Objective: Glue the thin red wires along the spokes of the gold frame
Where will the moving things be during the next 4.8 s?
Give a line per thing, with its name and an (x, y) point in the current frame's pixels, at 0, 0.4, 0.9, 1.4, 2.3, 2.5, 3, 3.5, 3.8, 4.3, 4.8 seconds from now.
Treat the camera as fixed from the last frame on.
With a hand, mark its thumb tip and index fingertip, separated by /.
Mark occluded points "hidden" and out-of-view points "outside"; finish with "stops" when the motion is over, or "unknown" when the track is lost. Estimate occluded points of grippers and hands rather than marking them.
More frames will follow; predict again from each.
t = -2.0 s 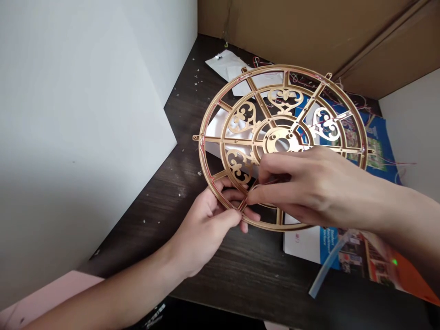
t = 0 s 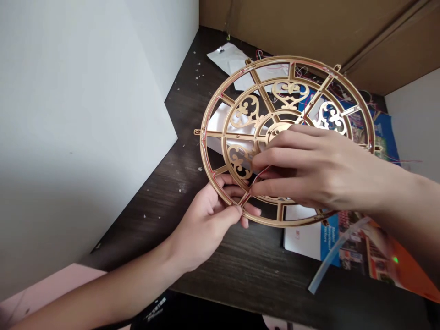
thin red wire: (258, 175) (264, 165) (255, 187) (249, 190) (248, 192) (252, 184) (250, 187) (248, 190) stops
right hand: (266, 187)/(253, 189) (273, 165)/(257, 187) (267, 197)/(255, 200) (259, 199)/(248, 204) (263, 186)/(251, 190) (263, 184)/(255, 195) (263, 196)/(253, 196) (262, 199)/(253, 200) (257, 200)/(250, 201) (257, 195)/(249, 201) (259, 194)/(250, 198)

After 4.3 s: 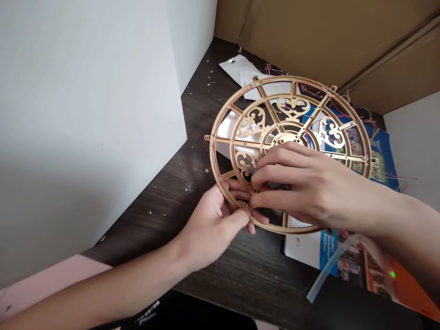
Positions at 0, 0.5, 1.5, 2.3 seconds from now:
thin red wire: (254, 193) (255, 195) (256, 197) (263, 192)
left hand: (259, 207)/(256, 194) (259, 205)/(256, 192) (261, 211)/(259, 191) (257, 217)/(260, 196)
right hand: (264, 198)/(255, 204) (265, 197)/(256, 201) (267, 201)/(260, 202) (274, 204)/(263, 201)

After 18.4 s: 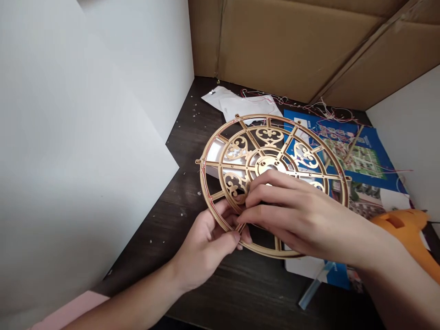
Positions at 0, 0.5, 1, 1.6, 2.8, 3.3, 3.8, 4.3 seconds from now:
round gold frame: (273, 179) (280, 181) (279, 179) (278, 180) (282, 179) (280, 180) stops
left hand: (249, 231)/(255, 205) (243, 235)/(251, 210) (241, 232)/(249, 213) (244, 234)/(248, 215) (250, 240)/(247, 214) (247, 241)/(245, 216) (251, 242)/(247, 219) (251, 242)/(244, 218)
right hand: (256, 218)/(242, 223) (260, 216)/(249, 225) (259, 216)/(247, 220) (267, 213)/(253, 222) (261, 220)/(251, 221) (255, 220)/(248, 221) unknown

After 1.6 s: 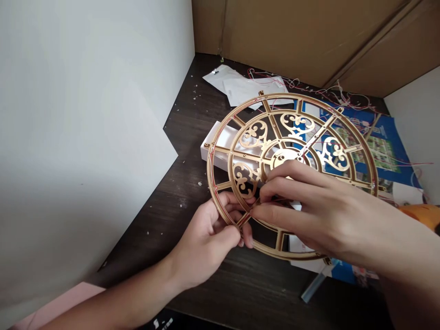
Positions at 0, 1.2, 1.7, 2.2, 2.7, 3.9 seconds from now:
thin red wire: (250, 211) (253, 218) stops
left hand: (249, 229)/(253, 208) (255, 235)/(253, 207) (252, 236)/(250, 209) (256, 237)/(252, 212) stops
right hand: (279, 207)/(259, 216) (270, 215)/(257, 215) (264, 215)/(254, 215) unknown

